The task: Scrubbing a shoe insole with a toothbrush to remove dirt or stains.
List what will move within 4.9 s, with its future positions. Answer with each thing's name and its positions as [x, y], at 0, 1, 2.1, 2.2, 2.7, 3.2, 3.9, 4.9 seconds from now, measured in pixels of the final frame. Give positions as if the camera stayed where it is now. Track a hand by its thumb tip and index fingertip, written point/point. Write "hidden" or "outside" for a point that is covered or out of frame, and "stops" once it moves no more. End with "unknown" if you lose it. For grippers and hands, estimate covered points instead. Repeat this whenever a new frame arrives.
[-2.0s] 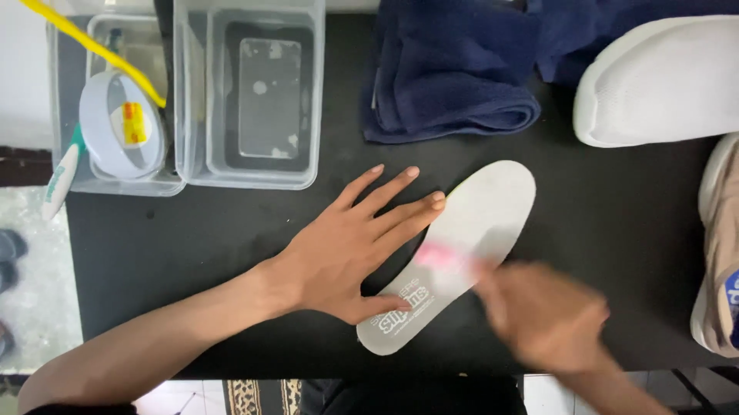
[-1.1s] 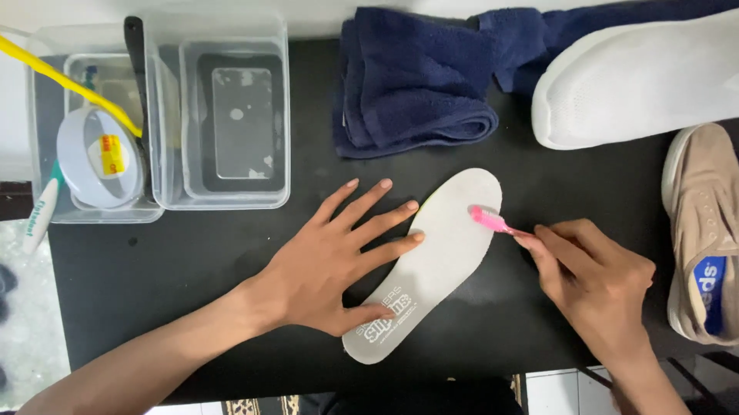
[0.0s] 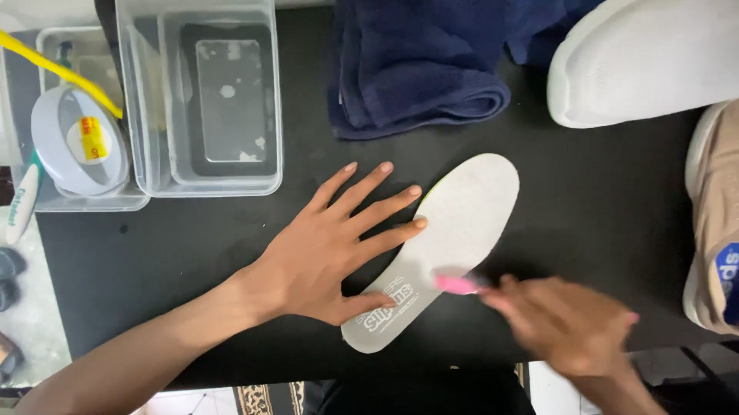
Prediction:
pink toothbrush: [533, 299] [529, 317] [498, 327] [523, 307] [507, 312] [572, 253] [522, 279] [560, 278]
left hand: [399, 307]/[425, 226] [399, 307]/[425, 225] [397, 307]/[423, 223] [396, 306]/[423, 221] [395, 309]/[420, 222] [395, 308]/[419, 223] [394, 308]/[421, 222] [381, 284]/[421, 227]
right hand: [492, 290]/[508, 283] [504, 307]/[496, 298] [476, 309]/[489, 337] [492, 303]/[484, 305] [473, 310]/[474, 299] [524, 254]/[527, 261] [499, 281]/[481, 282] [529, 275]/[529, 274]

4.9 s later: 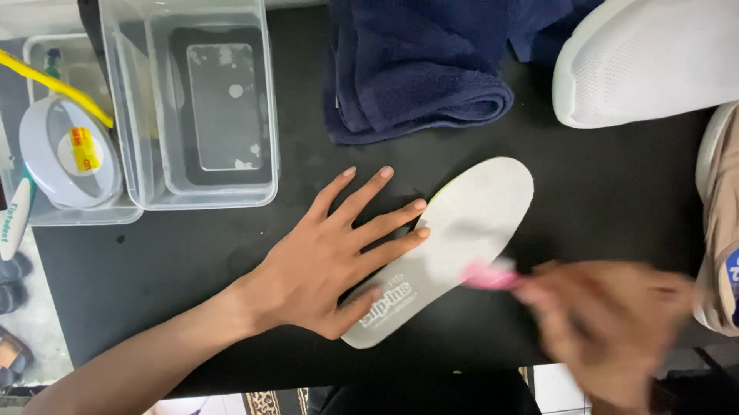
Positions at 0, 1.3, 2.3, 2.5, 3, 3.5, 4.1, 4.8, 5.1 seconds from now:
pink toothbrush: [570, 285] [567, 282] [561, 281] [632, 251] [598, 193] [543, 230] [486, 266] [523, 206] [516, 226]
white shoe insole: [443, 251] [449, 250] [454, 244] [446, 253] [447, 257] [444, 262] [415, 303] [418, 290] [422, 293]
left hand: [386, 294]/[426, 236] [384, 311]/[433, 244] [404, 305]/[419, 258] [417, 352]/[429, 281] [420, 360]/[431, 304] [412, 375]/[420, 318] [406, 354]/[422, 217] [410, 341]/[424, 214] [410, 341]/[423, 214]
right hand: [538, 281]/[538, 280] [529, 270]/[549, 275] [500, 278]/[528, 280] [547, 230]/[580, 242] [499, 226]/[537, 215] [484, 207]/[509, 171] [435, 303]/[458, 269] [526, 184]/[529, 205] [487, 233]/[494, 236]

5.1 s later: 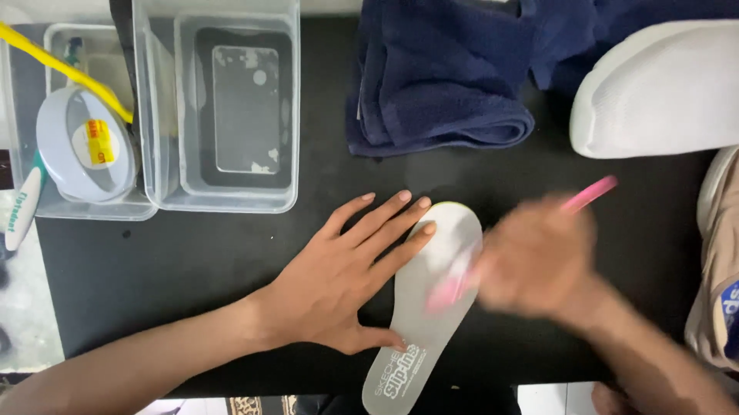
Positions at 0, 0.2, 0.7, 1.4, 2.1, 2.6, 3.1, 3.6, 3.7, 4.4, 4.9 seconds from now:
pink toothbrush: [520, 244] [506, 258] [558, 209] [522, 226] [514, 244] [526, 240] [544, 229] [570, 219] [570, 221] [567, 216] [556, 238]
left hand: [411, 353]/[434, 228] [412, 353]/[427, 225] [410, 352]/[424, 216] [413, 355]/[426, 218] [412, 357]/[433, 224] [414, 352]/[433, 223] [414, 348]/[432, 229] [419, 349]/[439, 234] [416, 348]/[438, 234] [416, 347]/[432, 229] [418, 347]/[446, 246]
right hand: [491, 249]/[497, 252] [488, 256]/[504, 263] [527, 197]/[549, 235] [512, 196]/[519, 236] [497, 216]/[517, 253] [508, 212]/[522, 244] [531, 194]/[540, 239] [553, 195]/[561, 232] [558, 191]/[565, 230] [544, 195]/[548, 233] [542, 209]/[553, 254]

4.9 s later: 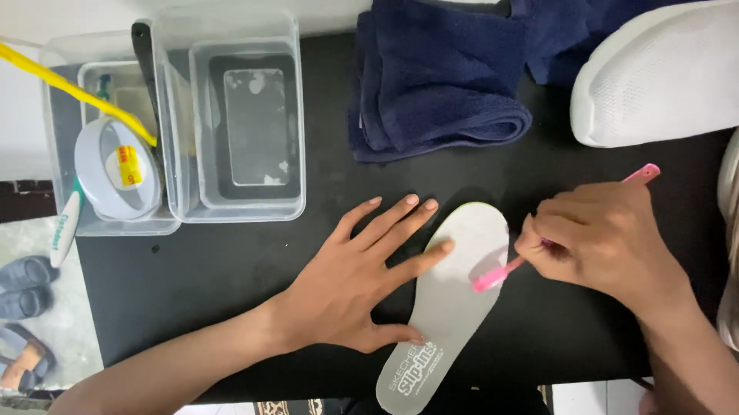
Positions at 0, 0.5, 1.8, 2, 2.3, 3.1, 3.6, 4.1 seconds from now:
pink toothbrush: [563, 229] [595, 213] [572, 211] [566, 223] [580, 213] [583, 216] [540, 249] [565, 232]
white shoe insole: [448, 307] [454, 304] [406, 266] stops
left hand: [430, 346]/[451, 244] [416, 406]/[464, 269] [422, 310]/[424, 215] [420, 309]/[425, 216] [420, 305]/[424, 215] [422, 304]/[428, 216] [423, 305]/[430, 224] [423, 303]/[430, 225]
right hand: [547, 201]/[561, 245] [569, 177]/[591, 233] [495, 230]/[510, 219] [497, 242]/[519, 238] [513, 238]/[513, 232] [521, 246]/[523, 235] [500, 259]/[491, 269] [506, 248]/[504, 258]

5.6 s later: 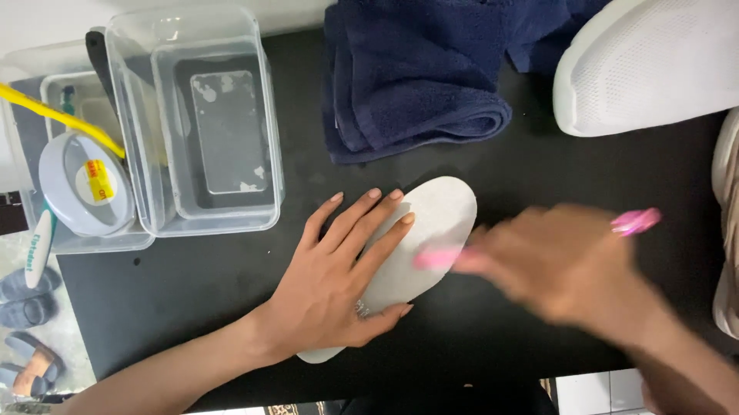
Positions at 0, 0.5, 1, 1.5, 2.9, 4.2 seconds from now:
pink toothbrush: [536, 240] [497, 264] [483, 268] [491, 252] [476, 263] [518, 223]
right hand: [483, 240]/[459, 241] [444, 284]/[455, 272] [431, 280]/[454, 265] [441, 281]/[447, 271] [434, 258]/[428, 259] [475, 224]/[466, 222]

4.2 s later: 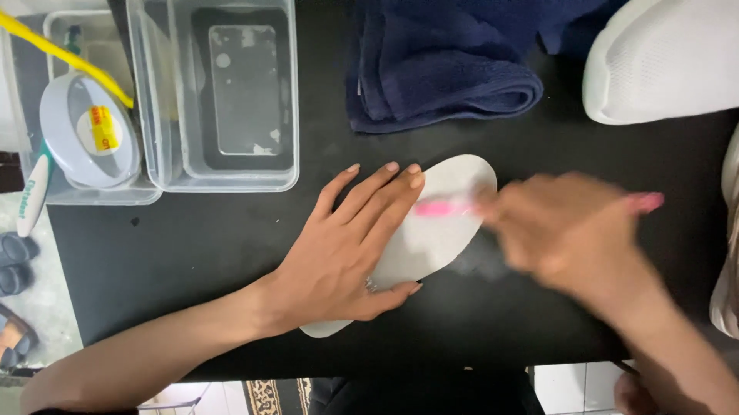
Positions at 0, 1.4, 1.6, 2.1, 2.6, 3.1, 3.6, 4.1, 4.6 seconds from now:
pink toothbrush: [538, 206] [550, 225] [488, 260] [544, 234] [564, 211] [536, 208] [561, 192] [562, 225] [571, 197]
white shoe insole: [404, 246] [403, 246] [401, 246] [408, 245] [396, 214] [399, 220] [441, 236] stops
left hand: [419, 285]/[423, 185] [419, 282]/[422, 186] [419, 281]/[418, 184] [405, 289]/[426, 196] [426, 280]/[413, 173] [416, 265]/[399, 173] [427, 308]/[415, 188] [430, 317]/[442, 209] [420, 362]/[459, 276]
right hand: [494, 205]/[484, 203] [494, 226]/[490, 216] [451, 256]/[439, 248] [489, 242]/[475, 228] [513, 230]/[517, 199] [467, 216]/[492, 204] [493, 182]/[522, 184] [497, 242]/[520, 234] [504, 199]/[534, 197]

